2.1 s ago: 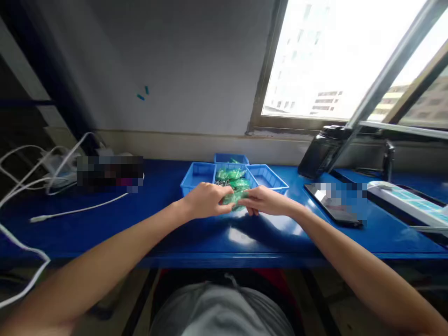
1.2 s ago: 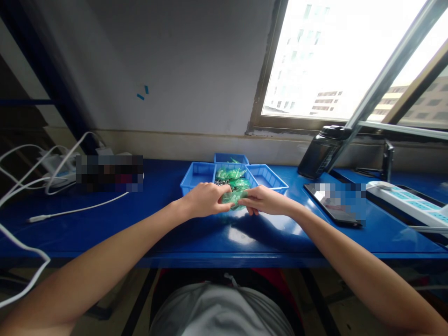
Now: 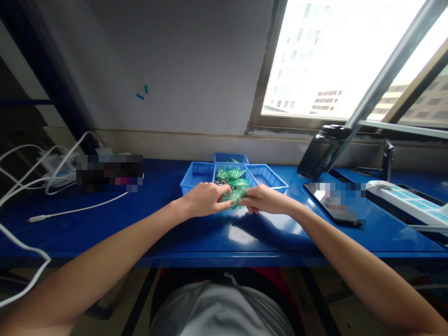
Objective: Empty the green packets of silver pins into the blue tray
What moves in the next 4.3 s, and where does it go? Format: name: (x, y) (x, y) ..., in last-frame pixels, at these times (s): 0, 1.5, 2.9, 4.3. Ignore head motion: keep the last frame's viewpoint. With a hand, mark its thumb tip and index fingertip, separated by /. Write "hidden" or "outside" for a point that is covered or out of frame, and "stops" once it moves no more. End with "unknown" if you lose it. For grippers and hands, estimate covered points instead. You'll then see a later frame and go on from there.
left hand: (232, 203)/(228, 197) (228, 190)/(227, 190) (229, 193)/(228, 193) (227, 194)/(225, 194)
right hand: (238, 203)/(250, 211) (247, 204)/(243, 204) (238, 198)/(239, 193) (258, 198)/(252, 200)

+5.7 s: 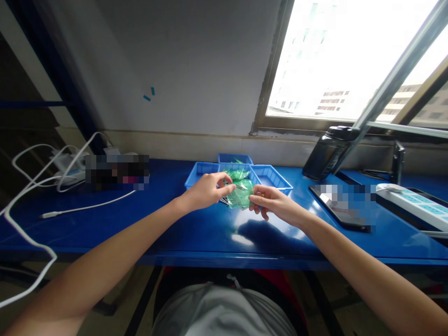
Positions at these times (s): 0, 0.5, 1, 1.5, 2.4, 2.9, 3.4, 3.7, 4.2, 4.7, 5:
small translucent green packet: (240, 195) (239, 205) (240, 208) (242, 203) (243, 192) (243, 193) (248, 199) (247, 196) (241, 195) (241, 189) (248, 158)
left hand: (236, 186)/(232, 185) (245, 205)/(242, 204) (247, 209)/(238, 213) (244, 205)/(231, 208) (241, 194)/(238, 190) (244, 196)/(237, 197) (244, 200)/(247, 200) (238, 205)/(245, 192) (236, 198)/(235, 198) (232, 191)/(232, 189) (234, 199)/(232, 199)
right hand: (250, 197)/(254, 203) (246, 207)/(247, 211) (245, 206)/(246, 208) (247, 204)/(254, 208) (251, 198)/(251, 195) (249, 198)/(246, 196) (249, 199)/(244, 204) (252, 197)/(246, 198) (249, 198)/(242, 185) (252, 192)/(253, 197) (257, 160)/(262, 166)

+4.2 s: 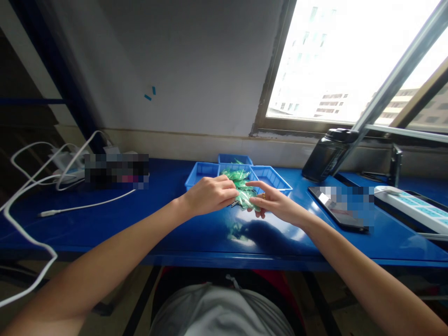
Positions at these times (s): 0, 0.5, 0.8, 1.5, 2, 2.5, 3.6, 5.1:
small translucent green packet: (243, 195) (242, 189) (249, 159) (238, 161) stops
small translucent green packet: hidden (246, 198) (246, 198) (246, 198) (246, 198) (246, 198) (243, 198) (244, 187)
left hand: (237, 198)/(236, 198) (233, 192)/(233, 189) (235, 199)/(233, 200) (236, 207)/(233, 208) (237, 210)/(235, 212) (235, 211)/(234, 212) (234, 213)/(228, 214) (233, 202)/(228, 205)
right hand: (250, 198)/(243, 186) (252, 193)/(254, 197) (258, 161)/(263, 167) (244, 160)/(243, 163) (271, 199)/(279, 205) (269, 204)/(273, 208) (246, 198)/(253, 201) (255, 190)/(253, 190)

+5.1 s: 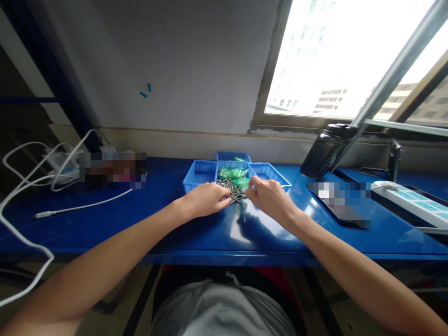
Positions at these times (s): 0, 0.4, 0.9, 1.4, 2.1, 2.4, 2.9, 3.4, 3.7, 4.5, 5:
small translucent green packet: (242, 185) (239, 180) (239, 191) (236, 201) (237, 208) (238, 208) (238, 210) (237, 210) (235, 206) (238, 202) (238, 207)
left hand: (231, 200)/(226, 203) (232, 190)/(224, 195) (237, 197)/(234, 189) (233, 209)/(230, 200) (236, 216)/(231, 210) (240, 214)/(230, 210) (238, 215)/(230, 211) (237, 212)/(237, 205) (234, 217)/(241, 193) (235, 212)/(244, 187) (239, 209)/(242, 194)
right hand: (253, 188)/(252, 187) (253, 186)/(248, 186) (245, 193)/(244, 194) (241, 204)/(242, 206) (240, 211)/(242, 215) (239, 210)/(244, 217) (239, 209)/(245, 219) (239, 208)/(246, 219) (239, 208)/(245, 218) (244, 211)/(243, 221) (239, 204)/(243, 214)

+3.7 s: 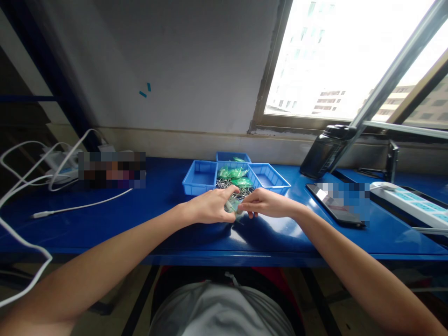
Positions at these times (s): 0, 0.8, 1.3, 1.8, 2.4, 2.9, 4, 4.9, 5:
left hand: (234, 218)/(241, 193) (234, 213)/(244, 188) (238, 210)/(242, 195) (239, 211)/(233, 216) (240, 201)/(226, 208) (242, 201)/(228, 210) (241, 207)/(234, 212) (244, 198)/(232, 205) (243, 198)/(234, 204)
right hand: (239, 209)/(244, 219) (244, 212)/(242, 221) (239, 205)/(243, 215) (239, 213)/(241, 210) (241, 208)/(236, 197) (242, 209)/(234, 195) (242, 208)/(244, 208) (244, 203)/(244, 201) (242, 195)/(243, 192)

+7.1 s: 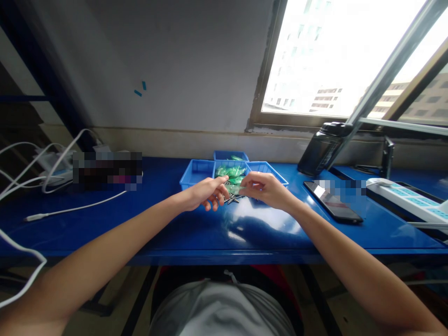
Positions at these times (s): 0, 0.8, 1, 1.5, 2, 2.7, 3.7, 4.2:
small translucent green packet: (234, 187) (236, 186) (236, 181) (239, 189) (238, 184) (235, 189) (240, 154) (231, 156)
left hand: (232, 178)/(229, 199) (234, 189)/(232, 192) (235, 189)/(232, 193) (230, 191)/(241, 191) (232, 192)/(239, 188) (235, 182)/(228, 172) (234, 205)/(237, 204) (232, 210)/(233, 210)
right hand: (238, 192)/(242, 189) (239, 187)/(247, 189) (238, 187)/(246, 183) (239, 184)/(239, 190) (242, 183)/(239, 169) (241, 186)/(250, 198) (248, 154)/(249, 156) (234, 157)/(236, 159)

